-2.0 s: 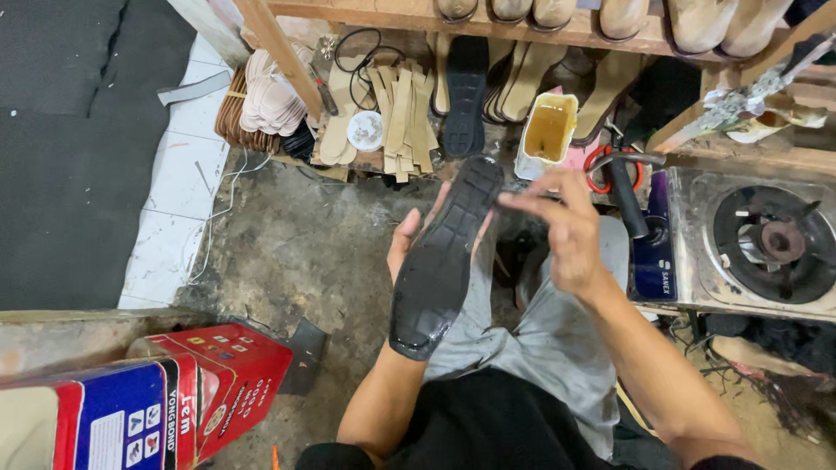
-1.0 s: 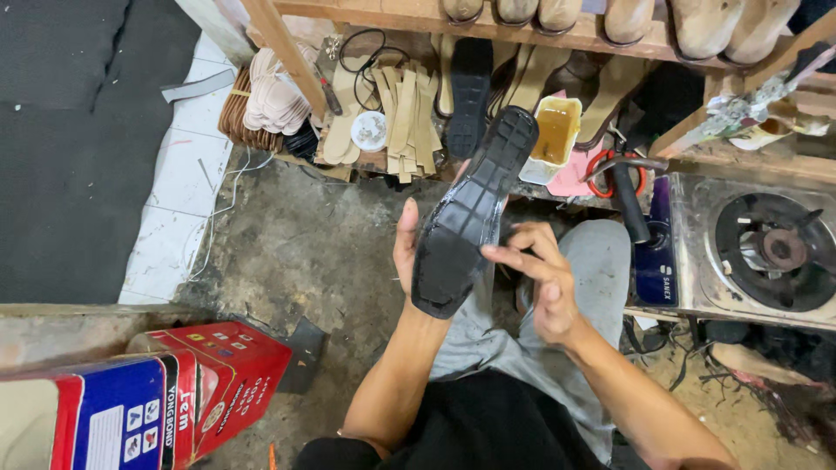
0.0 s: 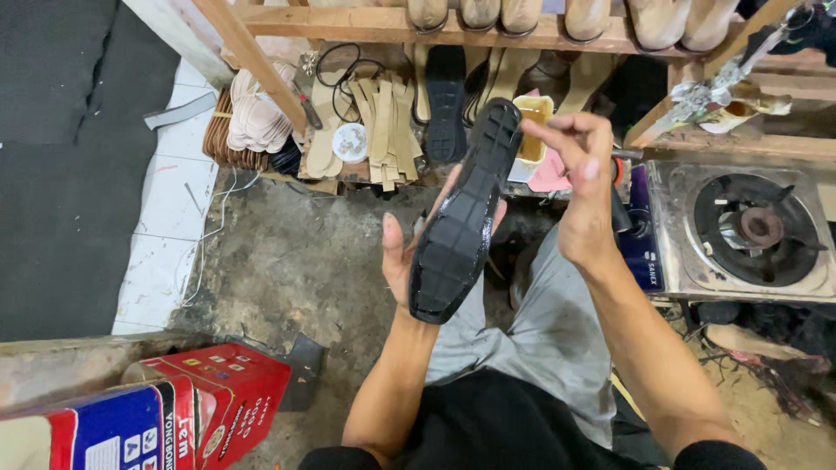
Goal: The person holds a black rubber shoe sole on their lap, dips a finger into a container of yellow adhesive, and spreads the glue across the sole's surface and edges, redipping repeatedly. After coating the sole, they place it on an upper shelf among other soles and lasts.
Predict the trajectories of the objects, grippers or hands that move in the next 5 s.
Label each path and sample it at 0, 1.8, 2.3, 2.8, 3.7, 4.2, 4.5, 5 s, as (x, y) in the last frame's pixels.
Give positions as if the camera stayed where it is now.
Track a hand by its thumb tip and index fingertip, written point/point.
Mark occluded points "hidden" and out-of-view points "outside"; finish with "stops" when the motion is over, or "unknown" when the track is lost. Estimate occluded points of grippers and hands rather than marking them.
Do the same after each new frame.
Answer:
black rubber shoe sole: (445, 102) (445, 102) (445, 102) (445, 102) (437, 200) (451, 312) (415, 252) (464, 171)
right hand: (589, 171)/(536, 133) (584, 248)/(582, 226) (579, 252)/(577, 229) (575, 257)/(570, 235) (547, 211)/(561, 179) (508, 164)/(523, 141) (528, 171)/(541, 153) (578, 260)/(499, 213)

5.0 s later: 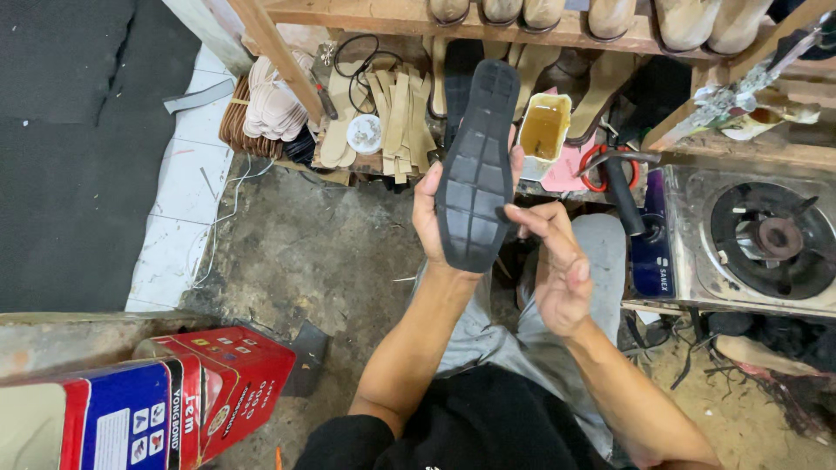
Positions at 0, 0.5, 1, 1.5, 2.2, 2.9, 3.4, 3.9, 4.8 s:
black rubber shoe sole: (477, 167) (454, 167) (438, 250) (452, 266) (447, 255) (430, 240) (460, 198) (465, 176) (393, 230)
left hand: (434, 166)/(487, 126) (405, 173)/(438, 115) (385, 211)/(407, 156) (422, 263)/(482, 203) (421, 254)/(457, 220) (405, 231)/(430, 197) (424, 234)/(449, 168) (426, 222)/(449, 151) (383, 238)/(369, 178)
right hand: (588, 262)/(510, 212) (551, 318)/(497, 248) (525, 252)/(554, 176) (551, 221)/(546, 181) (519, 276)/(491, 254) (552, 171)/(545, 135) (527, 229)/(513, 191) (515, 275)/(484, 252) (504, 267)/(525, 191)

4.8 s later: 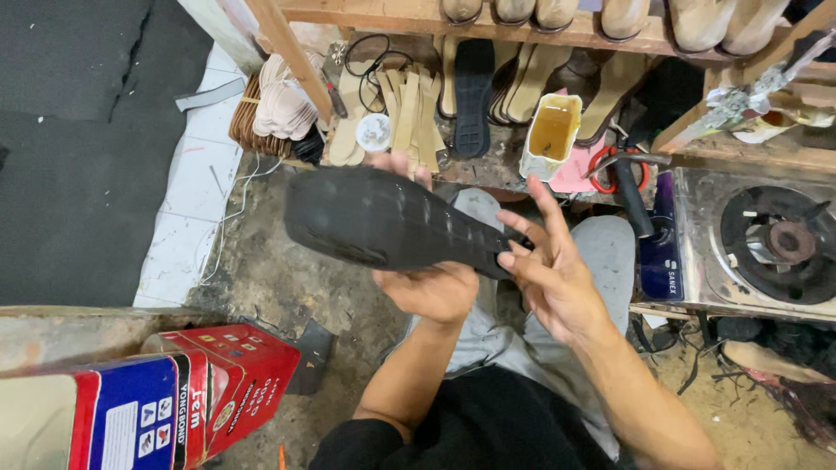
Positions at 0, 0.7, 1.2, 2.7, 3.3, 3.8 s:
black rubber shoe sole: (402, 227) (447, 259) (456, 257) (446, 235) (471, 223) (461, 210)
left hand: (393, 235)/(379, 175) (396, 214)/(461, 182) (390, 217)/(469, 180) (402, 229)/(446, 176) (415, 228)/(461, 175) (413, 206)/(445, 196)
right hand: (512, 266)/(535, 191) (555, 155)/(553, 160) (565, 259)/(514, 201) (551, 167)/(541, 172) (554, 272)/(495, 227) (517, 301)/(485, 247)

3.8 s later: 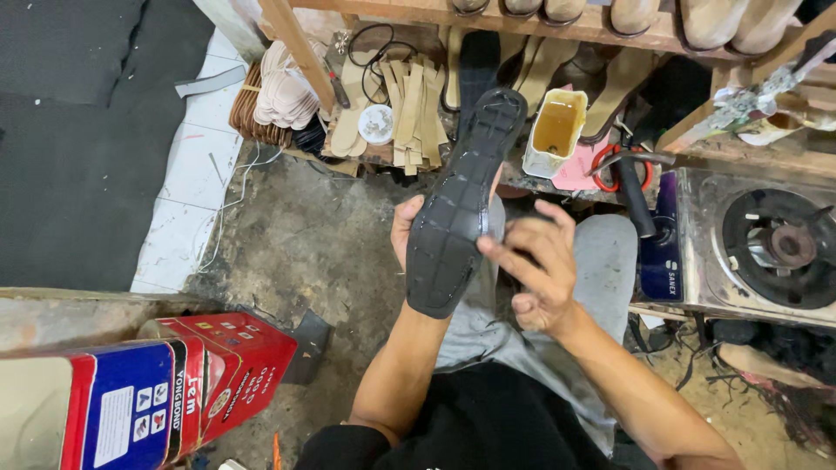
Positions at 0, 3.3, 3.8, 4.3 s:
black rubber shoe sole: (477, 68) (477, 68) (477, 68) (472, 97)
right hand: (517, 297)/(485, 242) (600, 268)/(609, 239) (594, 276)/(598, 248) (583, 256)/(590, 223)

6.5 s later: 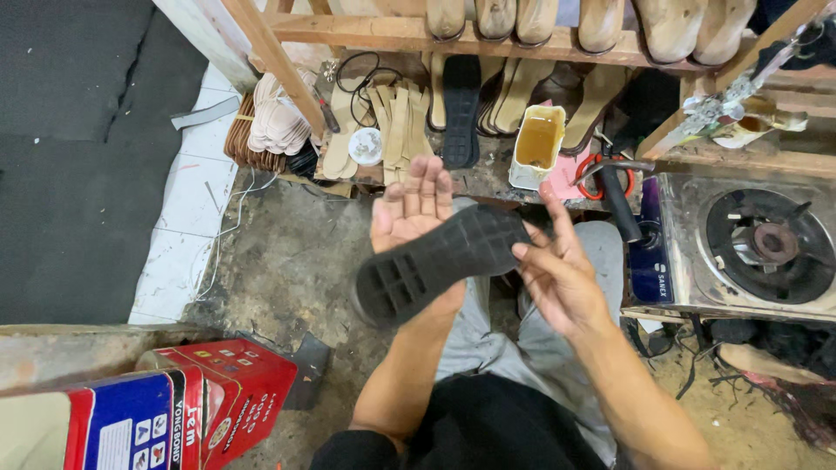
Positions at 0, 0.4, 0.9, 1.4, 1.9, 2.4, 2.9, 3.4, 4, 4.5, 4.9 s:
black rubber shoe sole: (441, 264) (459, 282) (459, 279) (456, 277) (435, 287) (458, 244) (474, 232) (449, 196) (393, 183) (424, 261) (417, 287)
left hand: (375, 201)/(403, 178) (427, 258)/(475, 211) (421, 262)/(466, 242) (417, 262)/(459, 234) (411, 255)/(446, 231) (423, 250)/(450, 208) (430, 241)/(462, 200) (417, 194)/(473, 149) (376, 204)/(351, 140) (405, 202)/(464, 192) (389, 240)/(444, 205)
right hand: (520, 253)/(542, 183) (548, 219)/(540, 187) (540, 253)/(509, 224) (541, 233)/(509, 214) (558, 174)/(543, 146) (535, 239)/(516, 205) (519, 271)/(490, 245) (505, 292)/(474, 279) (493, 288)/(475, 266) (509, 202)/(521, 148) (533, 165)/(547, 155)

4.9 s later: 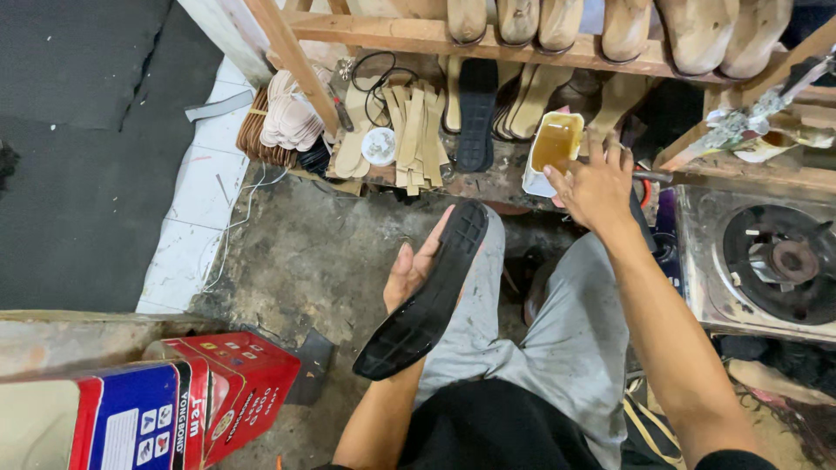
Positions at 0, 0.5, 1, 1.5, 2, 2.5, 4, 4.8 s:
black rubber shoe sole: (426, 292) (436, 295) (439, 289) (431, 276) (443, 255) (457, 234) (470, 223) (497, 115)
left hand: (400, 245)/(457, 211) (390, 247)/(479, 212) (395, 245)/(471, 206) (406, 241)/(448, 217) (399, 253)/(453, 196) (410, 235)/(464, 170) (425, 179)/(485, 163) (435, 67)/(522, 41)
right hand: (547, 173)/(562, 163) (616, 267)/(519, 226) (552, 324)/(490, 264) (548, 167)/(553, 153) (564, 212)/(528, 207) (553, 335)/(479, 286) (617, 236)/(602, 200) (582, 243)/(589, 218)

